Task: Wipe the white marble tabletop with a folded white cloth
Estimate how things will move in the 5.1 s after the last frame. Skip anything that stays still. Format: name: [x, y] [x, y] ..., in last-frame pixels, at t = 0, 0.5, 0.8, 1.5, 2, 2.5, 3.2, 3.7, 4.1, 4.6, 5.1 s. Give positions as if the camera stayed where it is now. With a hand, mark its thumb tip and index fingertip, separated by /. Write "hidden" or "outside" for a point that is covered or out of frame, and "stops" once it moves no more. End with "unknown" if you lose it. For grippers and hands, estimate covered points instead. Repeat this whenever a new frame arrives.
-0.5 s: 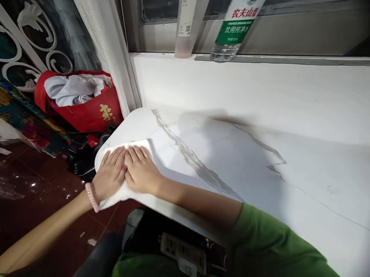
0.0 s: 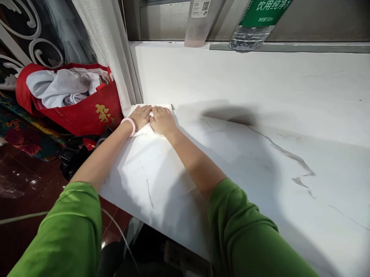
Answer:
folded white cloth: [151, 119] [168, 158] [185, 195] [197, 132] [225, 218] [241, 142] [288, 245] [271, 151] [294, 191] outside [363, 198]
left hand: [148, 116]/[153, 109] [169, 155]/[171, 140] [190, 187]/[191, 164] [197, 128]/[200, 118] [232, 210]/[236, 185] [243, 138]/[246, 126] [303, 241]/[296, 202] [278, 145]/[276, 131] [312, 187]/[303, 162] outside outside
right hand: [152, 117]/[151, 111] [173, 159]/[170, 142] [191, 193]/[188, 167] [202, 131]/[200, 120] [236, 220]/[232, 188] [251, 143]/[246, 128] [311, 250]/[293, 208] [286, 150]/[275, 133] [318, 192]/[300, 165] outside outside

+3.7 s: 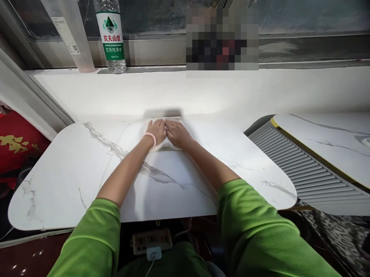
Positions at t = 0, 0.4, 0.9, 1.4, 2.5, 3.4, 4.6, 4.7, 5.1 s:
folded white cloth: [165, 134] [176, 153] [215, 162] [202, 143] [199, 125] [188, 162] [164, 174] [162, 158] [154, 130]
left hand: [165, 129]/[164, 121] [179, 147]/[175, 135] [221, 157]/[213, 142] [208, 139]/[203, 129] [201, 118]/[200, 113] [192, 154]/[189, 141] [166, 165]/[166, 151] [162, 151]/[162, 140] [153, 125]/[153, 118]
right hand: [168, 131]/[164, 123] [182, 149]/[174, 137] [223, 158]/[212, 144] [209, 141]/[202, 131] [203, 120]/[198, 115] [193, 157]/[187, 144] [169, 170]/[163, 154] [165, 154]/[160, 142] [156, 127]/[153, 120]

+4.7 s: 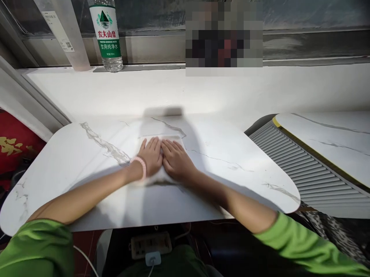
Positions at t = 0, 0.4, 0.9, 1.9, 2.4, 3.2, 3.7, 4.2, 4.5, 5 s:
folded white cloth: [160, 160] [152, 131] [148, 191] [130, 151] [121, 184] [102, 161] [51, 195] [87, 138] [90, 153] [107, 162]
left hand: [160, 152]/[161, 141] [151, 125]/[151, 118] [149, 180]/[149, 162] [129, 146]/[130, 136] [119, 177]/[122, 161] [98, 158]/[102, 145] [48, 185]/[57, 167] [83, 134]/[87, 126] [86, 150]/[88, 140] [105, 158]/[105, 146]
right hand: [164, 156]/[158, 143] [154, 128]/[152, 120] [151, 187]/[147, 166] [133, 147]/[133, 136] [123, 180]/[120, 164] [99, 160]/[101, 146] [45, 191]/[53, 168] [85, 135]/[86, 127] [89, 151]/[88, 141] [108, 160]/[105, 147]

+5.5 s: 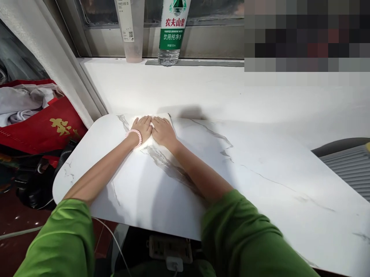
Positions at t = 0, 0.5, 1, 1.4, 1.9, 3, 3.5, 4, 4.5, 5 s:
folded white cloth: [151, 131] [187, 198] [186, 134] [202, 168] [208, 156] [241, 168] [228, 145] [339, 222] [267, 141] [260, 156]
left hand: [150, 126]/[151, 118] [192, 192]/[190, 169] [187, 127]/[187, 119] [202, 162]/[203, 147] [210, 151]/[211, 138] [247, 163]/[242, 146] [233, 140]/[229, 129] [355, 224]/[330, 188] [277, 136]/[268, 125] [273, 152]/[262, 139]
right hand: [154, 127]/[151, 120] [193, 197]/[186, 172] [191, 129]/[187, 120] [207, 167]/[202, 150] [214, 154]/[210, 140] [251, 166]/[239, 149] [236, 144]/[228, 132] [358, 224]/[339, 191] [279, 137]/[266, 127] [274, 155]/[263, 140]

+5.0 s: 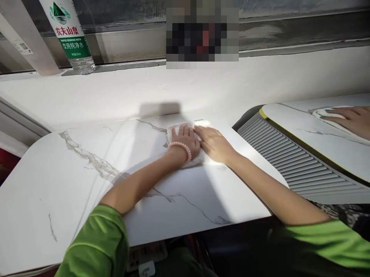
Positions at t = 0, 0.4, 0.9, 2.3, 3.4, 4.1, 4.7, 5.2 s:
folded white cloth: [192, 143] [193, 191] [165, 132] [144, 141] [119, 140] [114, 213] [106, 142] [81, 199]
left hand: [197, 138]/[191, 129] [201, 187]/[193, 164] [167, 127]/[165, 119] [141, 136]/[140, 127] [116, 131]/[119, 127] [111, 199]/[116, 178] [103, 135]/[107, 128] [77, 192]/[85, 173]
right hand: [199, 140]/[191, 130] [203, 186]/[191, 164] [170, 128]/[164, 121] [145, 137]/[141, 129] [118, 136]/[119, 131] [113, 208]/[113, 183] [105, 139]/[105, 131] [74, 203]/[78, 179]

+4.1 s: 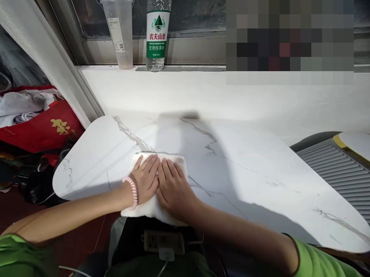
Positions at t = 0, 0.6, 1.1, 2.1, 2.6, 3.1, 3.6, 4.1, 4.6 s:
folded white cloth: [156, 188] [150, 130] [129, 169] [113, 130] [126, 181] [139, 136] [148, 147] [170, 179] [173, 133]
left hand: [156, 175]/[160, 160] [150, 123]/[152, 118] [127, 162]/[132, 150] [114, 123]/[117, 119] [126, 169]/[128, 155] [138, 131]/[139, 124] [147, 142]/[148, 132] [172, 172]/[172, 155] [172, 128]/[173, 121]
right hand: [157, 183]/[157, 164] [151, 126]/[151, 120] [127, 168]/[130, 152] [114, 126]/[116, 121] [127, 175]/[126, 159] [140, 133]/[138, 127] [151, 145]/[148, 135] [175, 176]/[169, 159] [176, 130]/[172, 123]

